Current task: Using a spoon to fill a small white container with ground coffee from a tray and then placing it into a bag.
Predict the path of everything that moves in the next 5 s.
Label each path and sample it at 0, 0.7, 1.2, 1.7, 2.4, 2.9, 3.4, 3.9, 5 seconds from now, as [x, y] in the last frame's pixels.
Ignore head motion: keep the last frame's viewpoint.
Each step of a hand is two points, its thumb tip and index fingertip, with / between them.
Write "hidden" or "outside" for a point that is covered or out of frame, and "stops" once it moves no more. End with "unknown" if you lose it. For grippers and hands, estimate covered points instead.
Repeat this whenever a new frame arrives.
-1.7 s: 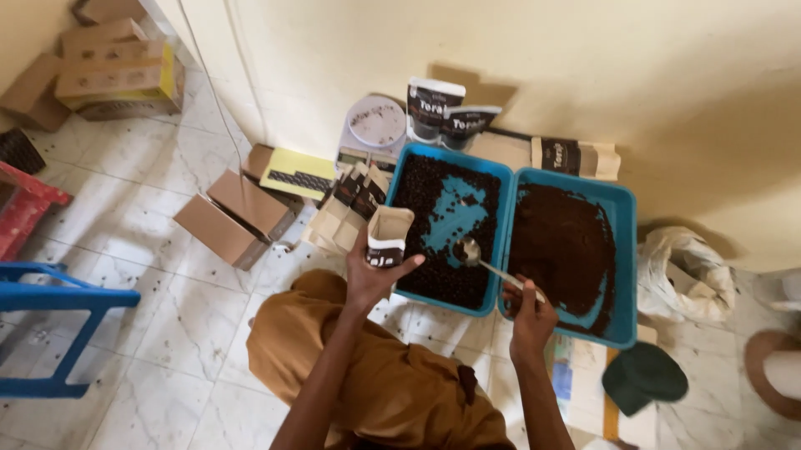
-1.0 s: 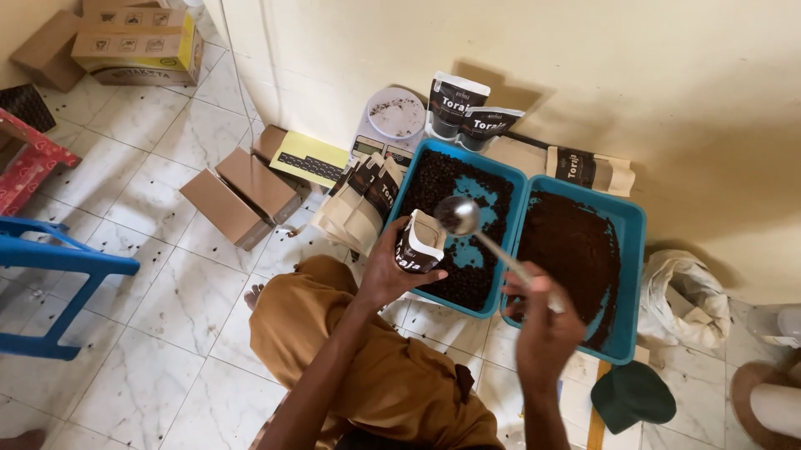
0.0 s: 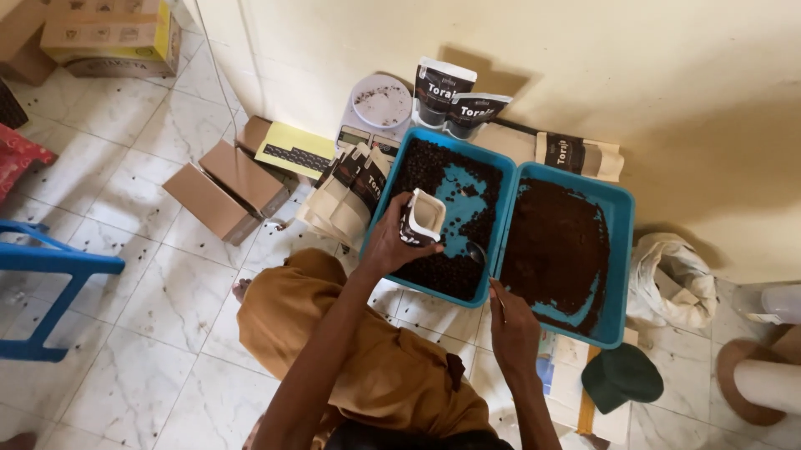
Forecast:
long metal spoon: [488, 274] [477, 264] [495, 263] [491, 233] [482, 260] [460, 265] [469, 263] [520, 241] [482, 262]
right hand: [489, 297]/[493, 280] [496, 276]/[491, 267] [529, 279]/[517, 271] [516, 270]/[516, 251] [483, 281]/[488, 268] [478, 280]/[472, 269] [500, 273]/[489, 268] [558, 266]/[545, 254] [479, 275]/[483, 265]

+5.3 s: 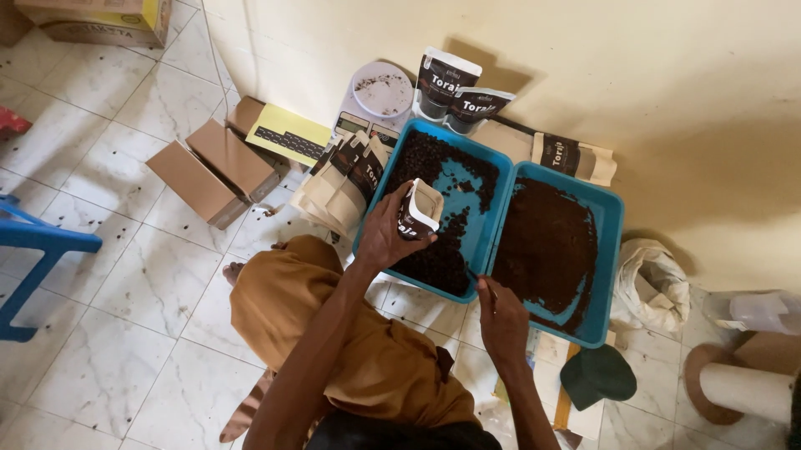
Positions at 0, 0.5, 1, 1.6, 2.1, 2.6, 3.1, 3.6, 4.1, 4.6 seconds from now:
long metal spoon: [476, 278] [473, 260] [489, 261] [523, 238] [490, 233] [488, 245] [476, 253] [483, 255] [510, 232] [492, 230]
right hand: [479, 285]/[479, 279] [488, 272]/[483, 263] [519, 274]/[509, 267] [558, 264]/[548, 251] [498, 270]/[499, 252] [494, 267]/[494, 252] [496, 269]/[489, 261] [514, 273]/[505, 265] [547, 262]/[534, 246] [499, 267]/[502, 248]

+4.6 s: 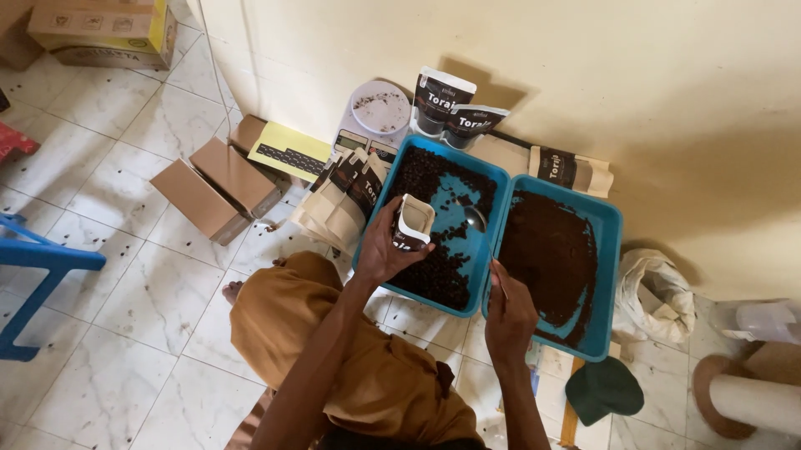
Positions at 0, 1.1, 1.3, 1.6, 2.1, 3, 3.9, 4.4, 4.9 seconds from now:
long metal spoon: [487, 245] [466, 268] [470, 269] [477, 268] [498, 240] [483, 275] [488, 275] [516, 250] [485, 245]
right hand: [494, 282]/[496, 263] [489, 284]/[481, 274] [496, 284]/[487, 275] [506, 287]/[495, 277] [514, 290]/[510, 278] [486, 293]/[487, 281] [517, 289]/[508, 282] [555, 278]/[541, 264] [489, 283]/[492, 265]

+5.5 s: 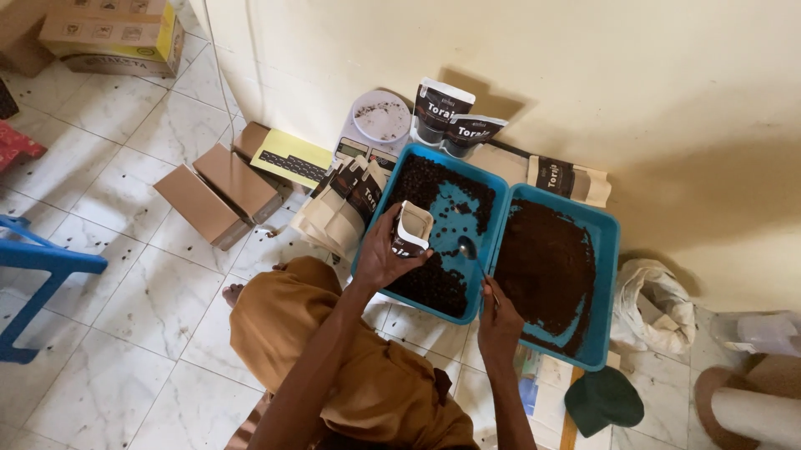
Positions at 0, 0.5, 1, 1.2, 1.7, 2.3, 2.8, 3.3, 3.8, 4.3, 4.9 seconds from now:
open black and white Toraja coffee pouch: [412, 230] [412, 230] [415, 231] [416, 231] [416, 232] [412, 231] [414, 229] [411, 228] [416, 233] [417, 231] [444, 211]
long metal spoon: [481, 270] [461, 274] [475, 274] [500, 270] [463, 252] [476, 280] [452, 272] [463, 275] [507, 259] [479, 253] [477, 293]
left hand: [433, 254]/[400, 203] [434, 255]/[400, 203] [436, 257]/[404, 203] [434, 256]/[403, 202] [433, 259]/[407, 206] [431, 255]/[401, 205] [434, 252]/[400, 204] [433, 251]/[397, 202] [436, 259]/[404, 204] [436, 259]/[406, 205] [463, 239]/[430, 181]
right hand: [489, 292]/[489, 277] [485, 287]/[477, 278] [508, 288]/[496, 281] [534, 288]/[522, 279] [476, 291]/[477, 269] [481, 299]/[483, 288] [467, 283]/[462, 274] [492, 287]/[481, 280] [538, 282]/[527, 270] [484, 296]/[486, 275] [478, 312]/[480, 296]

